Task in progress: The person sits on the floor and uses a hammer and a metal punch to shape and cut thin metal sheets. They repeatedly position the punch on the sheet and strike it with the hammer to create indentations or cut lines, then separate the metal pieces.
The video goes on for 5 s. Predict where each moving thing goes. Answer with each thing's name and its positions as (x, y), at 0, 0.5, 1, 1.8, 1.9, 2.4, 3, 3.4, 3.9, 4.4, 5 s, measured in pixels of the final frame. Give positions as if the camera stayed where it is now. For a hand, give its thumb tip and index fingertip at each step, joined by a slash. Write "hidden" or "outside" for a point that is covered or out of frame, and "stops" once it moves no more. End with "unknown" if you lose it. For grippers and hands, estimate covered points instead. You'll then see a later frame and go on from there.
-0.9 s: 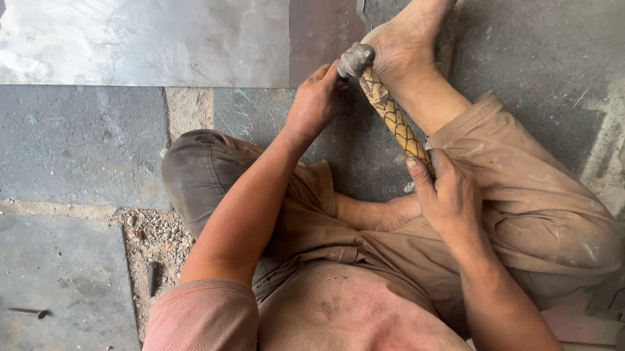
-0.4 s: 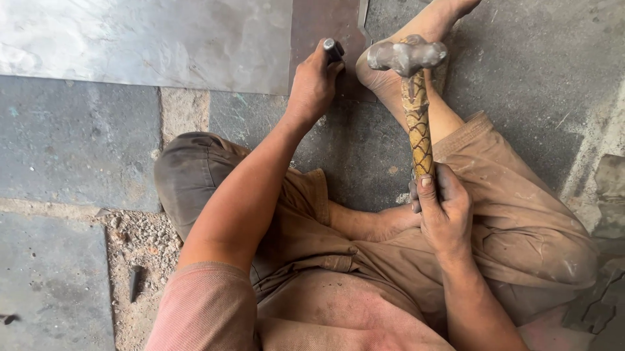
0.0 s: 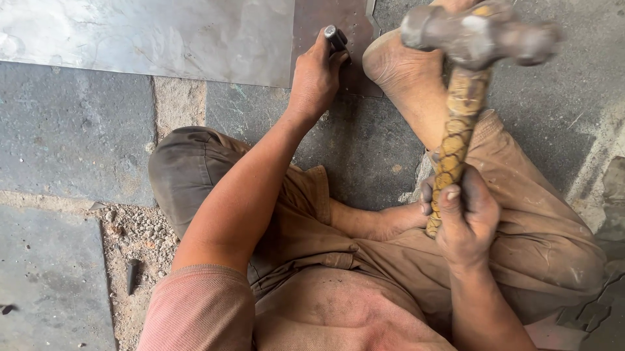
ball-peen hammer with yellow patterned handle: (463, 109) (587, 219) (505, 85) (438, 89) (398, 90) (424, 80) (477, 78) (425, 74) (490, 67) (402, 71) (450, 57)
dark steel punch: (337, 41) (339, 41) (345, 45) (357, 55) (354, 51) (339, 29) (351, 38) (343, 17) (346, 23) (358, 37) (346, 7)
left hand: (342, 51)/(336, 41) (343, 52)/(338, 39) (347, 58)/(343, 40) (348, 65)/(347, 37) (347, 63)/(348, 34) (346, 41)/(341, 29) (350, 50)/(346, 27) (348, 32)/(342, 21) (348, 35)/(343, 23) (355, 42)/(352, 21) (350, 20)/(345, 7)
right hand: (450, 188)/(436, 181) (613, 243)/(562, 181) (478, 164)/(462, 145) (450, 154)/(452, 140) (429, 150)/(440, 134) (437, 148)/(431, 147) (455, 150)/(450, 132) (435, 143)/(435, 141) (468, 152)/(456, 134) (426, 130)/(434, 127) (449, 137)/(437, 138)

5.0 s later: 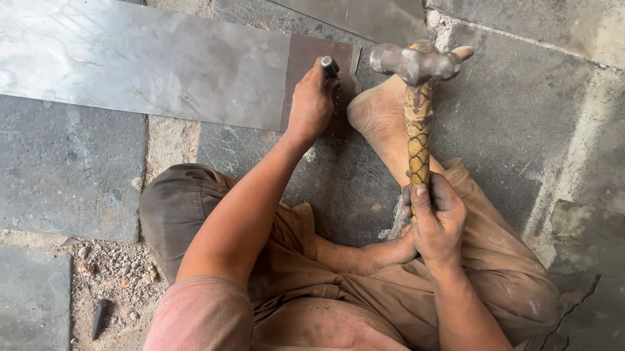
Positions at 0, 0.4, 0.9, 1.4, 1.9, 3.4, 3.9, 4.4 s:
ball-peen hammer with yellow patterned handle: (418, 119) (516, 137) (394, 115) (449, 115) (437, 114) (545, 114) (388, 94) (454, 96)
dark steel punch: (330, 68) (333, 72) (334, 63) (332, 64) (344, 69) (328, 55) (346, 61) (332, 26)
left hand: (333, 79)/(329, 68) (333, 83)/(331, 67) (336, 76)/(333, 65) (333, 73)/(330, 64) (339, 80)/(337, 60) (334, 64)/(328, 55) (342, 74)/(342, 50) (338, 36)/(332, 24)
right hand: (419, 185)/(410, 185) (458, 204)/(445, 180) (405, 173)/(404, 176) (437, 189)/(424, 175) (427, 178)/(419, 168) (478, 195)/(458, 172) (401, 149)/(406, 157) (444, 161)/(430, 161)

